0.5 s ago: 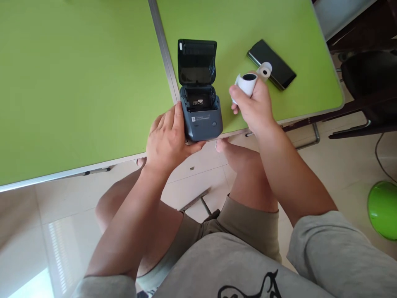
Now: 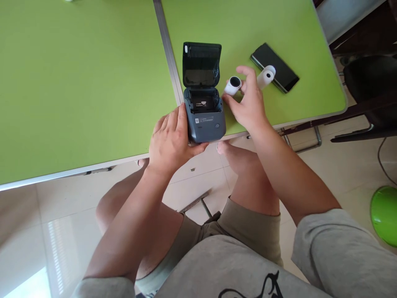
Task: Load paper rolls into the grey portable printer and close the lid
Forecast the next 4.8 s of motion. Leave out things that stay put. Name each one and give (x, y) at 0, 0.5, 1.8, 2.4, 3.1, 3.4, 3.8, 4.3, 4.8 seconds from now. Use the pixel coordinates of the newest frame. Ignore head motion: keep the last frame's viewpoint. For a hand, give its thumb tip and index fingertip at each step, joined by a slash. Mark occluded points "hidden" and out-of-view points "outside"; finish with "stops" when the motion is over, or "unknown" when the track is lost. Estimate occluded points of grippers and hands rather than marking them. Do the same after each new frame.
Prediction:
white paper roll with small core: (266, 77) (263, 78) (260, 81) (209, 90) (204, 110) (207, 121) stops
left hand: (211, 142)/(187, 104) (210, 142)/(189, 103) (208, 142)/(184, 104) (207, 142)/(184, 105) (204, 142)/(196, 108) (204, 142)/(201, 118) (203, 142)/(201, 119) (203, 141)/(195, 109) (208, 141)/(187, 108)
right hand: (227, 94)/(233, 73) (255, 85)/(268, 72) (252, 90)/(256, 73) (216, 100)/(211, 84) (212, 113)/(213, 123) (215, 83)/(214, 56) (223, 88)/(231, 101) (207, 106)/(231, 114) (213, 102)/(225, 122)

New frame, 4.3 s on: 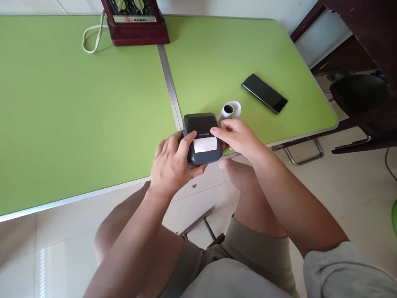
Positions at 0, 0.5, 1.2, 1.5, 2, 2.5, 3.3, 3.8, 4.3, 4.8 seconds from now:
thin paper roll with wide black core: (227, 113) (227, 113) (227, 113) (227, 113) (227, 113) (227, 113) (227, 113) (227, 114) (233, 124) (230, 128)
white paper roll with small core: (205, 144) (205, 144) (205, 144) (205, 144) (205, 144) (212, 121) (249, 105) (243, 107) stops
right hand: (205, 130)/(228, 136) (211, 127)/(223, 142) (206, 136)/(224, 142) (207, 136)/(225, 139) (208, 118)/(210, 119) (215, 130)/(205, 117) (245, 114)/(251, 100) (221, 119)/(218, 110) (233, 126)/(236, 100) (224, 132)/(226, 122)

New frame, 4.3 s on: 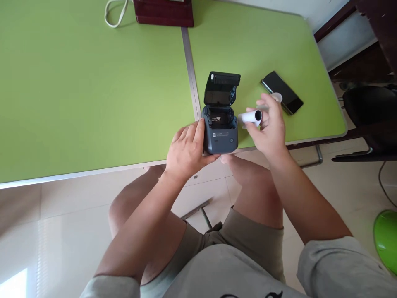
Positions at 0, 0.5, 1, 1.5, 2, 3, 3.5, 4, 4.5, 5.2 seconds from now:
thin paper roll with wide black core: (251, 118) (247, 121) (245, 111) (223, 112) (223, 125) (226, 135) stops
left hand: (218, 155)/(203, 120) (218, 154)/(203, 119) (219, 154)/(202, 119) (221, 154)/(202, 119) (217, 153)/(213, 122) (218, 152)/(216, 131) (216, 154)/(212, 121) (215, 154)/(211, 121) (221, 151)/(200, 118) (216, 151)/(203, 120)
right hand: (248, 121)/(256, 95) (238, 126)/(241, 116) (239, 119)/(239, 106) (220, 119)/(227, 115) (226, 134)/(227, 137) (236, 124)/(230, 115) (227, 118)/(225, 107) (225, 119)/(224, 108) (239, 112)/(230, 105) (231, 111)/(226, 105)

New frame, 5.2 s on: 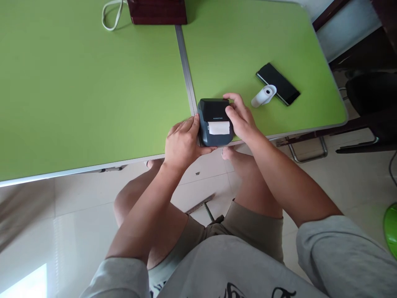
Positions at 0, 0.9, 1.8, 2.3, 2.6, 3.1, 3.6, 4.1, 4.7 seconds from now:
thin paper roll with wide black core: (218, 127) (218, 127) (226, 101) (248, 104) (238, 100) stops
white paper roll with small core: (264, 95) (264, 95) (264, 95) (264, 95) (264, 95) (262, 96) (264, 97) (239, 109) (212, 111)
right hand: (225, 105)/(221, 99) (220, 109)/(227, 91) (227, 112)/(222, 97) (236, 108)/(242, 104) (234, 109)/(237, 89) (255, 103)/(265, 78) (253, 104)/(267, 84) (233, 116)/(237, 97) (220, 109)/(216, 112)

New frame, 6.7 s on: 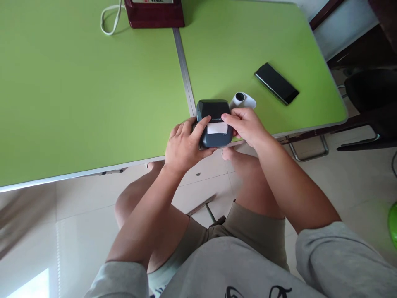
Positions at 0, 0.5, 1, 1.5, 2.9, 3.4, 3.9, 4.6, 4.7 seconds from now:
white paper roll with small core: (217, 127) (217, 127) (217, 127) (217, 127) (216, 112) (277, 99) (264, 97) (268, 94) (268, 94)
left hand: (214, 148)/(205, 117) (216, 144)/(199, 116) (216, 145)/(199, 116) (215, 149)/(196, 115) stops
right hand: (218, 116)/(237, 124) (226, 110)/(234, 127) (223, 116)/(233, 127) (226, 106)/(236, 112) (222, 118)/(213, 105) (259, 100)/(270, 100) (255, 105)/(263, 91) (228, 106)/(240, 88) (228, 106)/(239, 88)

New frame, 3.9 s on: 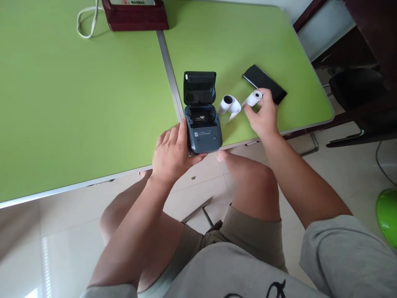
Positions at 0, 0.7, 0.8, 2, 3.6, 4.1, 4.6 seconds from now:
thin paper roll with wide black core: (228, 104) (229, 105) (227, 105) (205, 113) (207, 136) stops
right hand: (245, 107)/(252, 94) (218, 109)/(229, 92) (218, 110)/(228, 91) (210, 118)/(204, 109) (227, 101)/(222, 92) (227, 93)/(219, 87) (200, 124)/(196, 109)

